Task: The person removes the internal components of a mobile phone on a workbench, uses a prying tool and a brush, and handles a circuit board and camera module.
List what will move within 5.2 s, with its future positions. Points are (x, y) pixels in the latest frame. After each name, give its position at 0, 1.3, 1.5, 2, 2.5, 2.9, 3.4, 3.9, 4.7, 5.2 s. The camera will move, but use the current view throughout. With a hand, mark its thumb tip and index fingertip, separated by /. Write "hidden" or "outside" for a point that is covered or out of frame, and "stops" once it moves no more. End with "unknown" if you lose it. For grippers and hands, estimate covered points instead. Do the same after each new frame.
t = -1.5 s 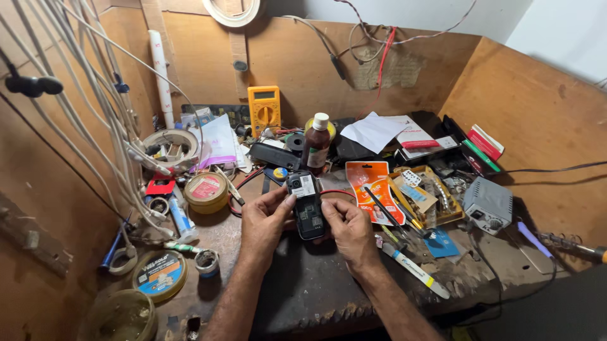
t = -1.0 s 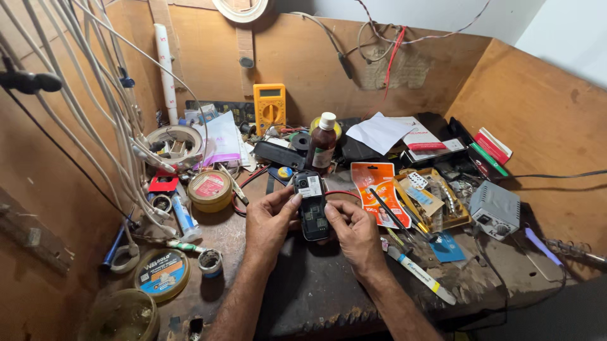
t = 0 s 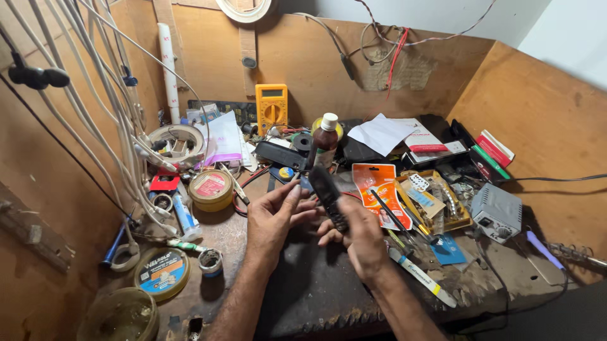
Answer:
black keypad mobile phone: (329, 198) (336, 199) (330, 199) (322, 199) (315, 202) (312, 204) (313, 204) (305, 207) (314, 205) (320, 214)
left hand: (295, 191)/(301, 183) (298, 192)/(304, 187) (299, 193)/(306, 186) (300, 192)/(308, 191) (296, 196)/(300, 188) (294, 197)/(299, 186) (301, 198)/(300, 188) (297, 201)/(289, 185) (312, 210)/(305, 186) (314, 216)/(309, 188)
right hand: (344, 198)/(325, 200) (359, 197)/(333, 200) (353, 198)/(328, 196) (322, 215)/(324, 189) (309, 232)/(324, 187) (310, 232)/(324, 187) (310, 233)/(322, 188) (316, 222)/(318, 196) (324, 217)/(323, 197) (325, 188)/(326, 182)

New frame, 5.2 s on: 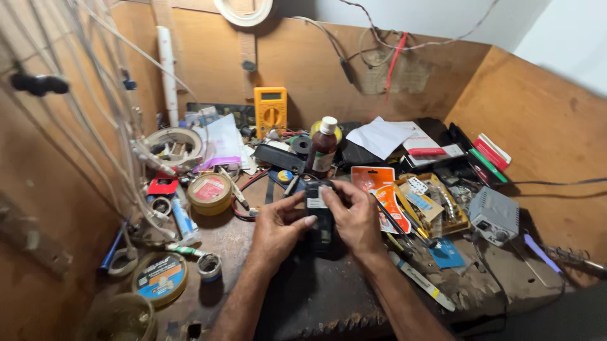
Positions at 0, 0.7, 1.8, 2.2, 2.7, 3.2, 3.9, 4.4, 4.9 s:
black keypad mobile phone: (319, 217) (295, 199) (304, 207) stops
orange plastic packet: (379, 195) (379, 195) (383, 197) (389, 165) (441, 112) (413, 107) (413, 129) stops
black tweezers: (388, 215) (388, 215) (431, 226) (421, 184) (479, 107) (420, 120) hidden hidden (420, 246)
white, blue and yellow prying tool: (421, 281) (421, 281) (421, 281) (421, 281) (421, 281) (421, 281) (421, 281) (421, 281) (408, 271)
thin yellow-green brush: hidden hidden (410, 204) (410, 204) (410, 204) (410, 204) (410, 204) (401, 199) (380, 213)
left hand: (313, 219)/(308, 191) (296, 200)/(286, 186) (378, 215)/(358, 199) (378, 156)/(365, 150) (358, 175)/(356, 172) (362, 202)/(361, 177) (363, 245)/(383, 241) (382, 220)/(379, 221) (368, 224)/(370, 239)
right hand: (324, 191)/(325, 185) (394, 208)/(401, 206) (420, 200)/(414, 197) (396, 192)/(407, 175) (451, 126)/(459, 128) (409, 130)/(418, 117) (392, 239)/(404, 237) (398, 230)/(399, 233) (405, 277)/(425, 273)

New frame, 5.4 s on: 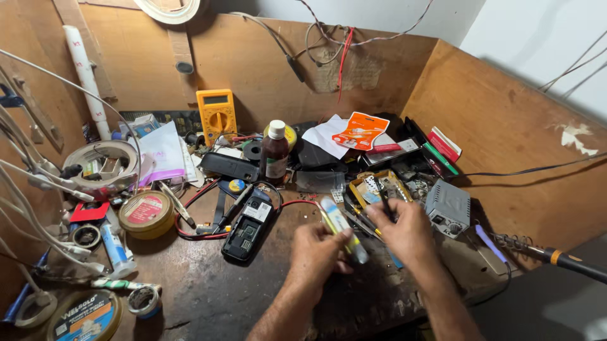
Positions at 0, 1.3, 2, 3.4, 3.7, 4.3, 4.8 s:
black tweezers: (384, 200) hidden (350, 185) (358, 203) stops
white, blue and yellow prying tool: (342, 230) (324, 227) hidden (347, 215) stops
thin yellow-green brush: (327, 225) (310, 219) hidden hidden hidden hidden hidden
yellow screwdriver kit tray: (383, 196) (383, 196) (383, 196) (410, 171) (412, 172) (383, 195) (383, 196)
left hand: (349, 230)/(347, 235) (327, 224)/(324, 230) (340, 212)/(334, 208) (330, 208)/(331, 195) (337, 214)/(337, 193) (344, 227)/(340, 205) (342, 228)/(336, 204)
right hand: (365, 211)/(372, 213) (368, 219)/(380, 216) (341, 205)/(357, 200) (401, 178)/(416, 168) (403, 179)/(415, 171) (371, 205)/(402, 172) (371, 207)/(402, 175)

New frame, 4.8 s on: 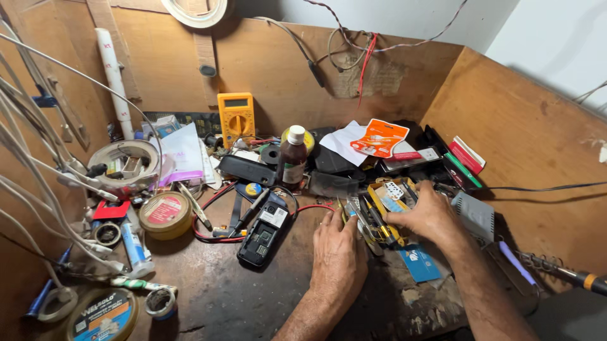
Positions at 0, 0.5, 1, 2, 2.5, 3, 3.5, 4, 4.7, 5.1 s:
black keypad mobile phone: (267, 230) (267, 230) (267, 227) (294, 242) stops
black tweezers: (374, 217) (357, 179) (311, 199) (319, 228) (340, 221) (339, 214) (337, 213) (337, 213) (326, 212) (320, 216)
left hand: (357, 239)/(352, 215) (338, 235)/(332, 212) (266, 246)/(251, 214) (303, 271)/(275, 237) (276, 309)/(263, 281) (254, 255)/(252, 249) (269, 215)/(271, 208) (266, 217)/(268, 209) (274, 200)/(276, 194) (265, 200)/(272, 198)
right hand: (387, 218)/(420, 187) (341, 190)/(348, 190) (299, 207)/(302, 214) (315, 214)/(316, 203) (338, 210)/(332, 213) (330, 208)/(333, 212) (328, 211)/(333, 207) (328, 210)/(334, 207) (317, 208)/(320, 202) (315, 213)/(315, 207)

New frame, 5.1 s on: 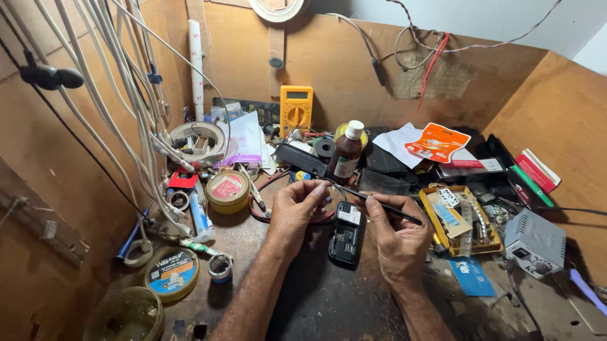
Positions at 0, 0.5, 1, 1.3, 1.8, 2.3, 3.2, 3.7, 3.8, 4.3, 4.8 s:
black phone back cover: (301, 158) (301, 158) (301, 158) (301, 158) (301, 158) (301, 158) (301, 158) (301, 158) (301, 158) (312, 161) (308, 134)
black tweezers: (379, 205) (374, 208) (369, 207) (362, 209) (363, 211) (363, 211) hidden hidden hidden hidden hidden
left hand: (322, 186)/(328, 185) (323, 188)/(327, 187) (321, 187)/(325, 181) (317, 184)/(323, 183) (322, 187)/(330, 187) (319, 184)/(328, 187) (281, 171)/(276, 167) (283, 200)/(280, 194) (288, 200)/(282, 192) (296, 166)/(297, 156) (292, 146)/(294, 146)
right hand: (372, 203)/(371, 197) (362, 206)/(364, 200) (359, 208)/(359, 200) (353, 213)/(355, 203) (357, 211)/(353, 208) (355, 211)/(351, 209) (380, 197)/(380, 185) (365, 202)/(369, 192) (364, 202)/(368, 193) (362, 203)/(367, 195) (360, 205)/(365, 198)

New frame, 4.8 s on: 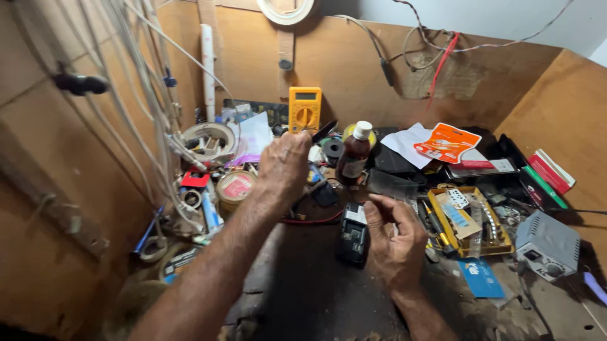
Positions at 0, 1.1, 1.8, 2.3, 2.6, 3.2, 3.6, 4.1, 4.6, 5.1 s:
black keypad mobile phone: (354, 234) (356, 225) (354, 216) (353, 222) (354, 222) (354, 224) (361, 234) (361, 213) (357, 210) (330, 199)
black phone back cover: (318, 135) (419, 212) (436, 222) (358, 219) (358, 220) (353, 221) (362, 232) (363, 209) (358, 207) (332, 195)
left hand: (303, 147)/(304, 147) (368, 226)/(343, 209) (369, 220)/(356, 205) (332, 198)/(356, 204) (333, 199)/(356, 204) (353, 214)/(354, 204) (363, 221)/(363, 210) (365, 230)/(365, 215) (363, 230)/(354, 203) (332, 199)/(321, 181)
right hand: (369, 205)/(374, 199) (422, 222)/(405, 225) (436, 227)/(426, 218) (352, 232)/(373, 200) (350, 236)/(371, 205) (359, 237)/(370, 215) (363, 194)/(361, 200) (364, 205)/(361, 202) (361, 207)/(354, 204) (361, 215)/(368, 205)

